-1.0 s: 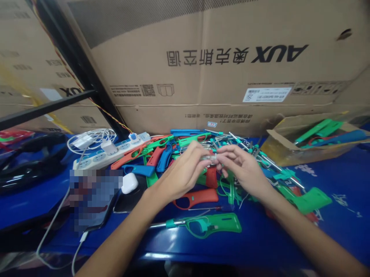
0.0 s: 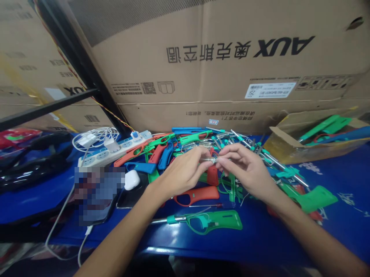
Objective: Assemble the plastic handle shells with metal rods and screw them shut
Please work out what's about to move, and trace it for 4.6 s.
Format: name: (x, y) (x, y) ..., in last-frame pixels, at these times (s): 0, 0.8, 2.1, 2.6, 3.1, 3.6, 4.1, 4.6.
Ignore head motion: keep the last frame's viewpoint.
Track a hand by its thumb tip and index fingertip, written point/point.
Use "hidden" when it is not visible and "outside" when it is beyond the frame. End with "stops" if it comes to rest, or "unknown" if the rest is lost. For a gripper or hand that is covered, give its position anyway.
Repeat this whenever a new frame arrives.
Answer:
small clear gas canister: (215, 159) (215, 162) (217, 162) (237, 215) (229, 217) (227, 216) stops
left hand: (211, 163)/(209, 160) (211, 164)/(209, 167) (215, 166)/(218, 154) (205, 210)/(203, 210) (208, 212)/(205, 212) (205, 212)/(210, 211) (205, 218)/(212, 217) (204, 219)/(212, 218)
right hand: (220, 160)/(220, 156) (219, 162)/(219, 160) (213, 169)/(211, 166) (234, 223)/(231, 215) (224, 224)/(218, 218) (222, 219)/(216, 212) stops

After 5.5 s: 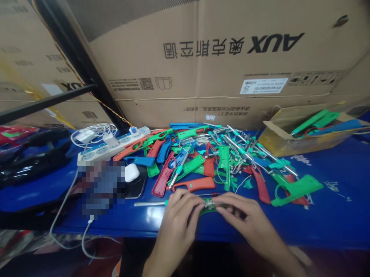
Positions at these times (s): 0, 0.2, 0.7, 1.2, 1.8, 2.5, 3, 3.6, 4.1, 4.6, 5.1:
left hand: (200, 205)/(207, 206) (200, 205)/(207, 208) (201, 206)/(207, 208) (200, 207)/(206, 211) (203, 208)/(209, 208) (207, 211)/(210, 209) (200, 206)/(205, 209) (200, 205)/(205, 210) (201, 206)/(206, 211) (200, 207)/(205, 213) (208, 213)/(209, 209)
right hand: (217, 207)/(209, 203) (216, 208)/(207, 202) (217, 210)/(209, 204) (217, 213)/(207, 204) (217, 213)/(208, 202) (217, 212)/(209, 206) (218, 211)/(210, 204) (217, 213)/(207, 201) (217, 214)/(208, 202) (216, 216)/(206, 204) (218, 210)/(208, 201)

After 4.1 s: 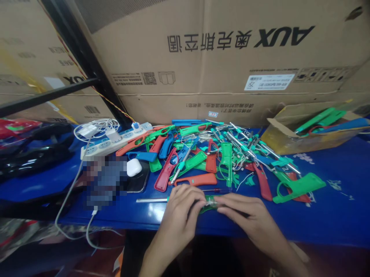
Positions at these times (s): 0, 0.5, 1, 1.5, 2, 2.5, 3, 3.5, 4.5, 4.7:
left hand: (203, 200)/(208, 206) (202, 202)/(207, 208) (209, 207)/(211, 204) (208, 206)/(212, 206) (194, 204)/(195, 189) (196, 213)/(194, 201) (197, 212)/(194, 200) stops
right hand: (219, 209)/(210, 197) (218, 210)/(208, 199) (219, 205)/(210, 196) (220, 205)/(210, 197) (223, 200)/(214, 195) (223, 199)/(213, 195) (222, 198)/(214, 195) (224, 199)/(211, 191) (215, 211)/(207, 199) (218, 209)/(209, 201)

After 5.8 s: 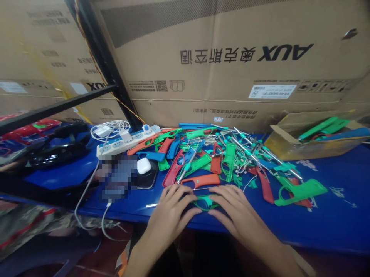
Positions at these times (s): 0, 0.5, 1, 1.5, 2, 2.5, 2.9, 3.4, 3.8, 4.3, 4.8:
green handle cover shell: (200, 163) (200, 163) (200, 163) (200, 163) (200, 163) (199, 162) (197, 163) (211, 158) (210, 175) (218, 199) (218, 201)
green handle shell half: (229, 159) (229, 159) (229, 160) (229, 160) (241, 161) (250, 148) (227, 154) stops
left hand: (199, 209)/(198, 201) (196, 205)/(196, 193) (180, 192)/(184, 187) (168, 188)/(170, 184) (179, 125)/(181, 125) (196, 162)/(197, 162) (193, 169)/(195, 160) (206, 168)/(205, 165) (199, 176)/(206, 171) (196, 205)/(199, 192) (192, 199)/(194, 195)
right hand: (210, 211)/(208, 201) (212, 214)/(208, 200) (245, 166)/(226, 160) (237, 156)/(227, 156) (248, 153)/(240, 158) (245, 140)/(249, 148) (245, 145)/(235, 147) (222, 166)/(216, 153) (230, 176)/(222, 171) (238, 205)/(230, 189) (232, 207)/(228, 194)

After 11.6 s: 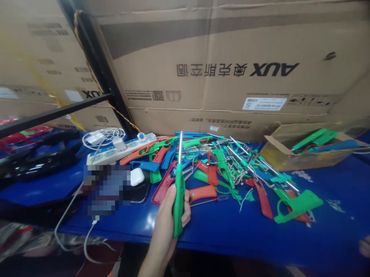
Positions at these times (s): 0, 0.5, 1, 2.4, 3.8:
green lighter body with metal rod: (179, 200) (173, 201) (171, 198) (161, 197) (174, 196)
green handle cover shell: (177, 208) (174, 207) (173, 205) (164, 202) (177, 202)
thin red-handled screwdriver: (207, 201) (207, 201) (207, 201) (207, 201) (230, 198)
left hand: (178, 184)/(188, 195) (172, 182)/(184, 189) (168, 182)/(180, 191) (153, 186)/(164, 178) (176, 187)/(188, 183)

